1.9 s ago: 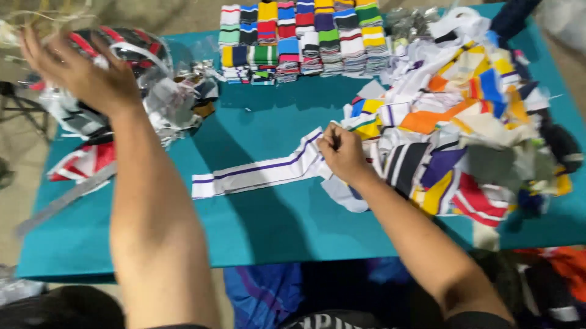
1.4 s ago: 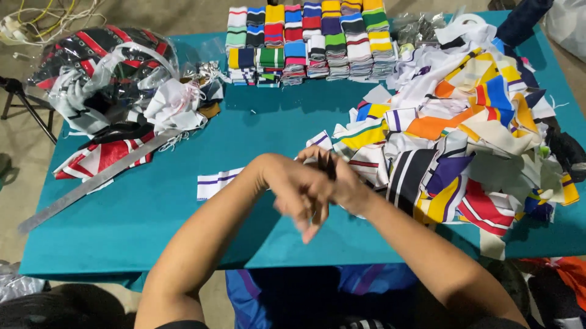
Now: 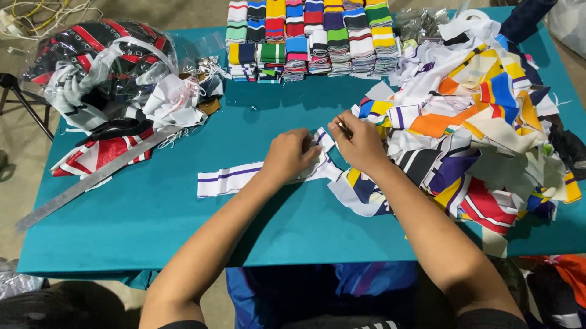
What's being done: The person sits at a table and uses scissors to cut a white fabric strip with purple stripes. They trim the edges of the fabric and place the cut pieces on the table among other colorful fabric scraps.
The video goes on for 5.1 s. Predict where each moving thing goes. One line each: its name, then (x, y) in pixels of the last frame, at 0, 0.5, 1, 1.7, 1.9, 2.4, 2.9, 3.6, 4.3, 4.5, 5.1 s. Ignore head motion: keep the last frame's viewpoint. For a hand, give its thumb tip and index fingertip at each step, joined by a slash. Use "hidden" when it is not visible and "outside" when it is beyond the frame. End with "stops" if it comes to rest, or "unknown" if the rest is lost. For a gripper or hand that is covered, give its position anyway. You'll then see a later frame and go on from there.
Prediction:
white fabric strip with purple stripes: (311, 170) (317, 174) (304, 171) (305, 170) (305, 172) (305, 174) (305, 173) (301, 177) stops
small black thread snips: (344, 128) (342, 127) (343, 130) (345, 132) (342, 135) (342, 134) (341, 135) (340, 133) (340, 144) (338, 146) (337, 152)
left hand: (317, 149)/(311, 141) (321, 157)/(320, 155) (304, 140)/(316, 145) (312, 146)/(321, 135) (312, 148)/(319, 134) (314, 150)/(316, 134) (314, 149)/(315, 146) (317, 151)/(318, 154) (316, 145)/(315, 149) stops
right hand: (333, 122)/(336, 132) (334, 127)/(334, 133) (337, 127)/(334, 134) (322, 133)/(322, 136) (319, 140)/(323, 139) (321, 140)/(322, 141) (318, 138)/(321, 141) (331, 129)/(333, 145) (341, 128)/(326, 138) (342, 132)/(325, 139) (331, 133)/(321, 133)

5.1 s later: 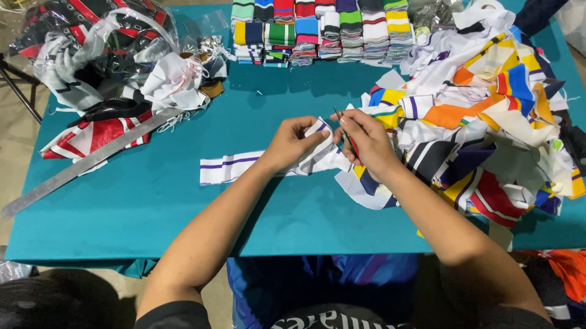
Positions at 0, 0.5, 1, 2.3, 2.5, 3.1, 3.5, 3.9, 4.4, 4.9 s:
small black thread snips: (348, 138) (353, 130) (347, 133) (353, 133) (352, 133) (354, 130) (357, 104) (349, 125) (346, 127) (345, 131)
left hand: (324, 132)/(326, 135) (331, 133)/(330, 132) (323, 128)/(327, 120) (326, 136)/(330, 130) (331, 135)/(334, 118) (324, 128)/(330, 123) (324, 130)/(329, 124) (327, 125)/(331, 119) stops
right hand: (343, 118)/(331, 118) (341, 126)/(335, 121) (339, 132)/(334, 123) (344, 134)/(344, 124) (345, 136)/(344, 125) (347, 129)/(346, 120) (357, 115)/(361, 100) (341, 125)/(338, 115) (339, 128)/(337, 117) (336, 131)/(336, 121)

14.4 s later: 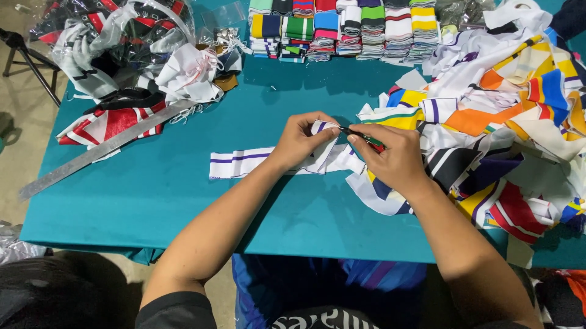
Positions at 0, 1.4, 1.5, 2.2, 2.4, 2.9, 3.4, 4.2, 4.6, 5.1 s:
left hand: (339, 128)/(342, 125) (339, 130)/(343, 126) (340, 130)/(343, 126) (341, 135)/(344, 129) (342, 139)/(346, 133) (340, 141)/(345, 137) (338, 132)/(342, 125) stops

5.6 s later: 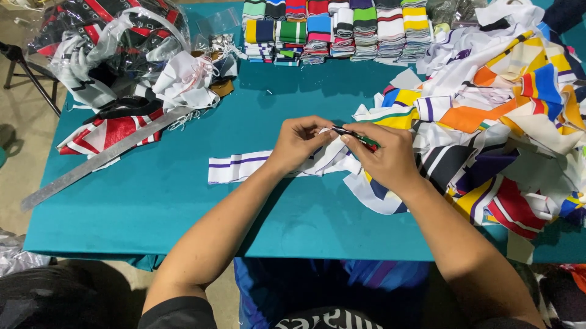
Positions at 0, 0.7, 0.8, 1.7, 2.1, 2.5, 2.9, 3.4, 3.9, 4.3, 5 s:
left hand: (335, 134)/(337, 127) (335, 131)/(339, 125) (336, 132)/(339, 127) (337, 131)/(340, 127) (339, 130)/(341, 124) (337, 129)/(340, 125) (334, 130)/(338, 128) (332, 128)/(333, 126) (331, 122)/(333, 121) (333, 124)/(335, 121) (335, 127)/(339, 123)

